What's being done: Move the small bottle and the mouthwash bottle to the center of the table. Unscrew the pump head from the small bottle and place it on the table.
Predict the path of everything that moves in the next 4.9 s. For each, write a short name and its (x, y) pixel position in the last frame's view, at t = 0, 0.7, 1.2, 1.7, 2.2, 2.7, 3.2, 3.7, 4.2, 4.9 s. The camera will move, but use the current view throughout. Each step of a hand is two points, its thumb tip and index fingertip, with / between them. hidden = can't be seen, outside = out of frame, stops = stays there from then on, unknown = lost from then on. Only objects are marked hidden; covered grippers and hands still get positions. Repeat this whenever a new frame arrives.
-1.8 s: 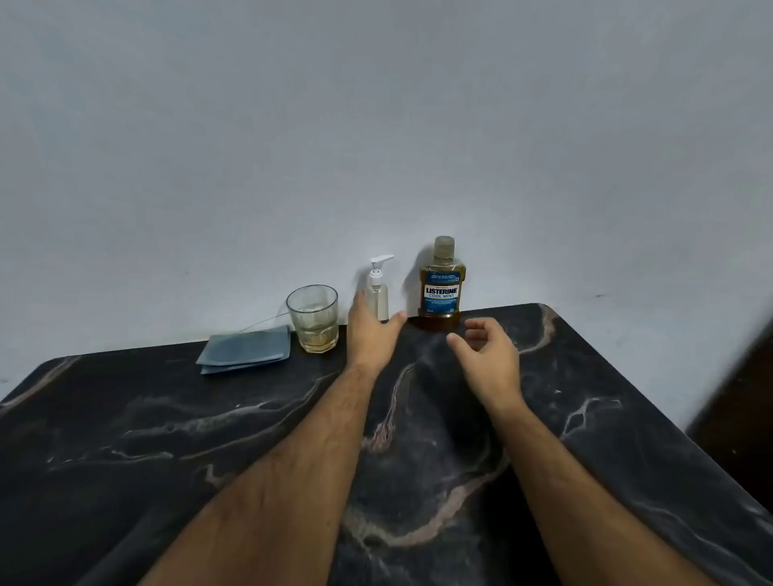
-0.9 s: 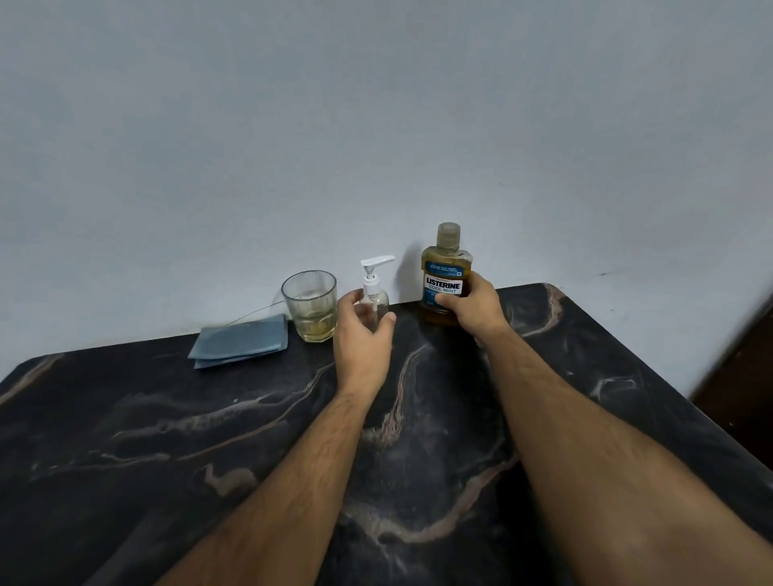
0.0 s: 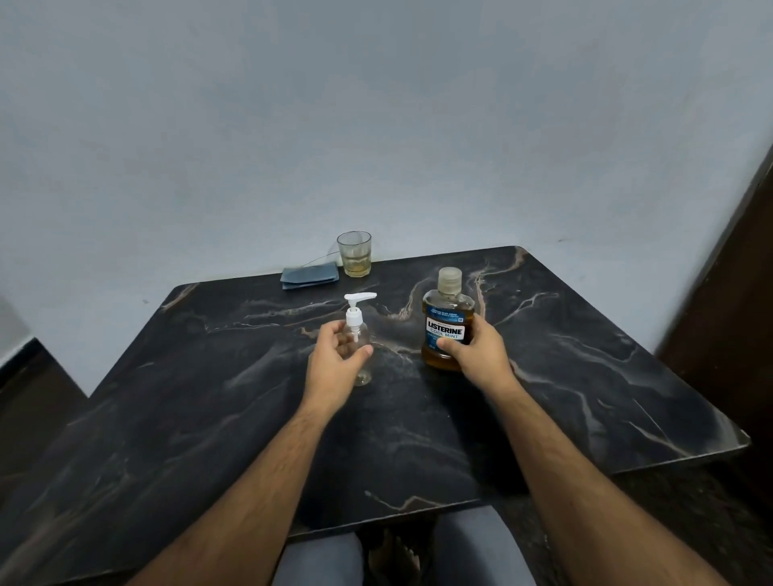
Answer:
small clear bottle: (355, 353) (347, 364) (346, 363) (345, 361) (347, 362) (344, 361) (340, 356) stops
white pump head with tube: (354, 311) (345, 324) (343, 320) (339, 322) (337, 326) (337, 321) (287, 274) (267, 340) (278, 378) hidden
left hand: (370, 349)/(348, 322) (363, 362)/(341, 338) (344, 331)/(343, 307) (354, 334)/(351, 325) (347, 336)/(349, 313) (355, 334)/(352, 315) (304, 272)/(300, 261) (288, 342)/(279, 351) (296, 378)/(275, 389) (308, 365)/(303, 355)
right hand: (438, 342)/(449, 321) (463, 337)/(491, 321) (335, 371)/(350, 337) (335, 370)/(344, 351) (332, 372)/(344, 349) (329, 371)/(344, 349) (327, 370)/(344, 355) (328, 370)/(345, 352) (328, 369)/(346, 350) (331, 383)/(345, 348)

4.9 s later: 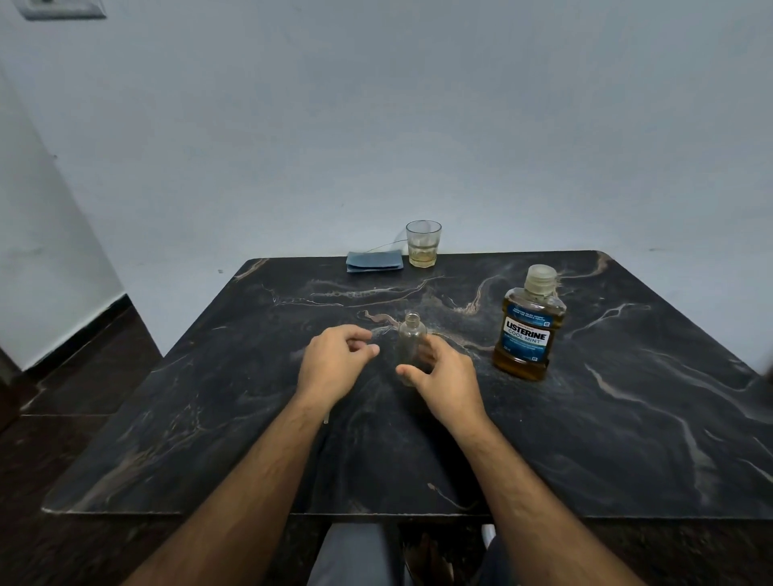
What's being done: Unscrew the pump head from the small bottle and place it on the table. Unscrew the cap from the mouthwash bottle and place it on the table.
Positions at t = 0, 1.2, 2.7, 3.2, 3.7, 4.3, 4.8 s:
Listerine mouthwash bottle: (528, 333) (529, 331) (531, 336) (521, 337) (525, 340) (521, 334) (549, 332)
translucent mouthwash cap: (541, 279) (541, 274) (532, 278) (533, 278) (533, 279) (517, 253) (484, 304)
left hand: (376, 347)/(370, 335) (553, 281)/(549, 261) (560, 277)/(528, 264) (546, 289)/(535, 269) (561, 286)/(537, 254) (525, 251)/(510, 232) (498, 310)/(478, 296)
right hand: (397, 368)/(414, 335) (519, 343)/(527, 321) (512, 343)/(524, 330) (511, 345)/(523, 331) (510, 345)/(523, 330) (511, 346)/(525, 330) (538, 343)/(552, 335)

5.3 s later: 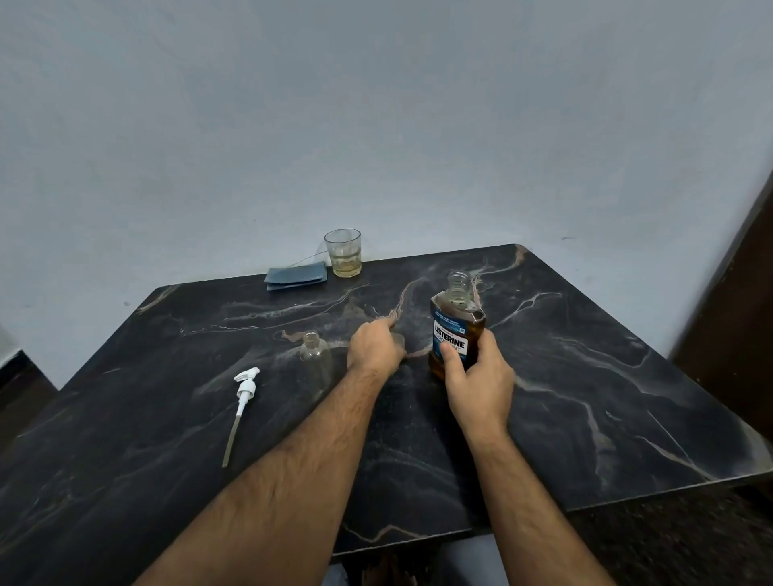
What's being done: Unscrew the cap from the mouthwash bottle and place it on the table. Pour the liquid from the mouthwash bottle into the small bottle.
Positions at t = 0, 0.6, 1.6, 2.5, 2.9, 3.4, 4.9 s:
small clear bottle: (315, 365) (315, 365) (325, 366) (332, 368) stops
Listerine mouthwash bottle: (455, 332) (454, 331) (410, 360) (410, 365) (414, 363) (419, 360) (421, 358)
left hand: (395, 337)/(397, 320) (388, 363)/(387, 355) (345, 374)/(321, 340) (347, 379)/(327, 333) stops
right hand: (446, 344)/(462, 335) (437, 344)/(457, 338) (399, 371)/(408, 345) (410, 384)/(414, 351) (411, 381)/(415, 345) (410, 376)/(414, 340) (413, 371)/(417, 338)

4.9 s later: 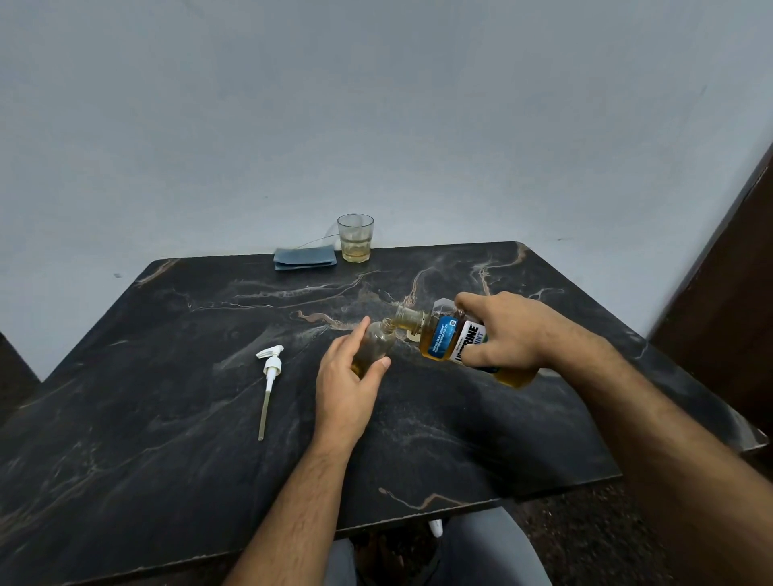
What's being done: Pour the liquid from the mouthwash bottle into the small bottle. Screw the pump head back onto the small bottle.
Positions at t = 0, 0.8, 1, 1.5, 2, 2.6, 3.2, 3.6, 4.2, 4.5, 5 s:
small clear bottle: (373, 347) (373, 346) (373, 347) (373, 347) (373, 346) (367, 344) (359, 343) (356, 343) (356, 343) (355, 345) (356, 350)
Listerine mouthwash bottle: (461, 340) (462, 339) (462, 339) (462, 338) (462, 338) (448, 344) (491, 327) (502, 324) stops
left hand: (384, 358)/(365, 314) (385, 359)/(366, 314) (385, 359)/(365, 314) (385, 360)/(365, 315) (383, 359)/(364, 314) (381, 357)/(360, 314) (376, 353)/(349, 316) (374, 352)/(347, 319) (374, 352)/(346, 320) (378, 354)/(353, 326) (307, 363)/(302, 324)
right hand: (454, 351)/(458, 321) (454, 350)/(455, 317) (453, 349)/(456, 317) (455, 348)/(454, 314) (452, 348)/(452, 313) (445, 359)/(447, 331) (475, 330)/(494, 309) (483, 326)/(505, 309) (496, 326)/(545, 308) (450, 355)/(467, 335) (361, 366)/(378, 328)

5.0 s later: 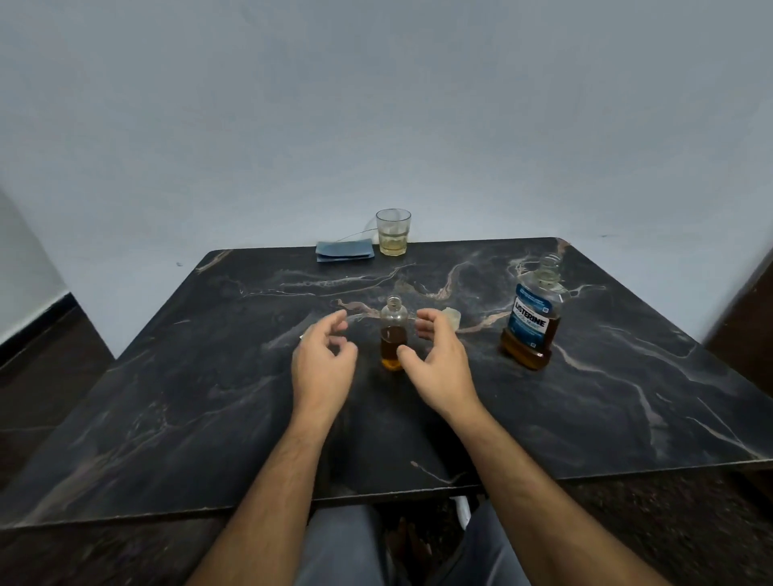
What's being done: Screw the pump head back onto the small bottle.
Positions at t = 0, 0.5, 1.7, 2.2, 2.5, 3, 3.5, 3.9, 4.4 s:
white pump head with tube: (314, 346) (312, 347) (373, 206) (399, 273) (395, 289) (395, 292) (399, 296) stops
left hand: (347, 344)/(343, 309) (331, 341)/(302, 350) (381, 204)/(372, 202) (408, 287)/(407, 276) (401, 304)/(402, 289) (410, 301)/(417, 288) (388, 305)/(397, 287) (421, 306)/(396, 304) (419, 305)/(406, 306)
right hand: (397, 349)/(414, 315) (379, 347)/(395, 321) stops

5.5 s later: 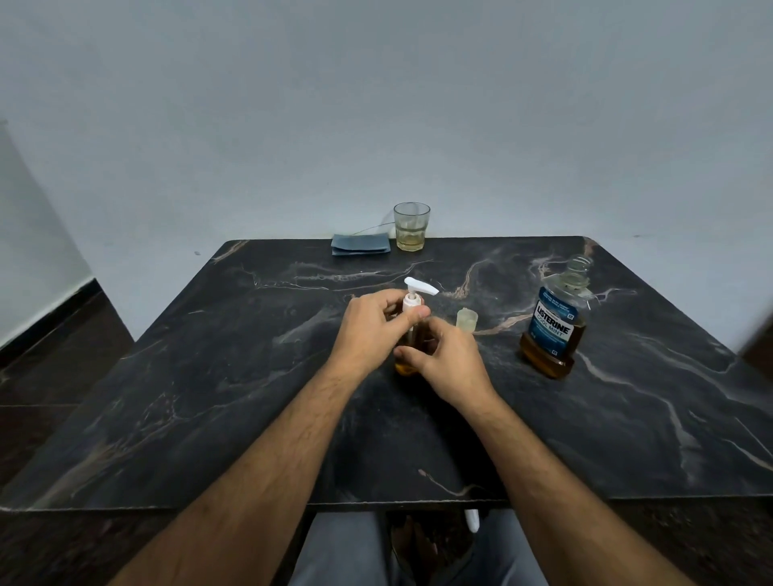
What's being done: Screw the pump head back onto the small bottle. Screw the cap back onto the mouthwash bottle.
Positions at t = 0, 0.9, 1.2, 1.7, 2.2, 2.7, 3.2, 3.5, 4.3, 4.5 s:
Listerine mouthwash bottle: (556, 323) (556, 323) (556, 323) (572, 324) (552, 327) (543, 326) stops
translucent mouthwash cap: (466, 320) (467, 318) (491, 292) (641, 245) (610, 258) (558, 261) (552, 273) stops
left hand: (426, 309)/(422, 299) (392, 330)/(389, 314) (439, 339)/(441, 326) (577, 331)/(525, 276) (571, 342)/(534, 284) (561, 346)/(521, 287) stops
right hand: (396, 349)/(407, 326) (463, 316)/(473, 317) (486, 292)/(498, 284) (629, 244)/(623, 230) (610, 265)/(596, 242) (563, 257)/(533, 242) (529, 263)/(550, 249) (531, 264)/(565, 260) (520, 263)/(527, 255) (522, 263)/(544, 268)

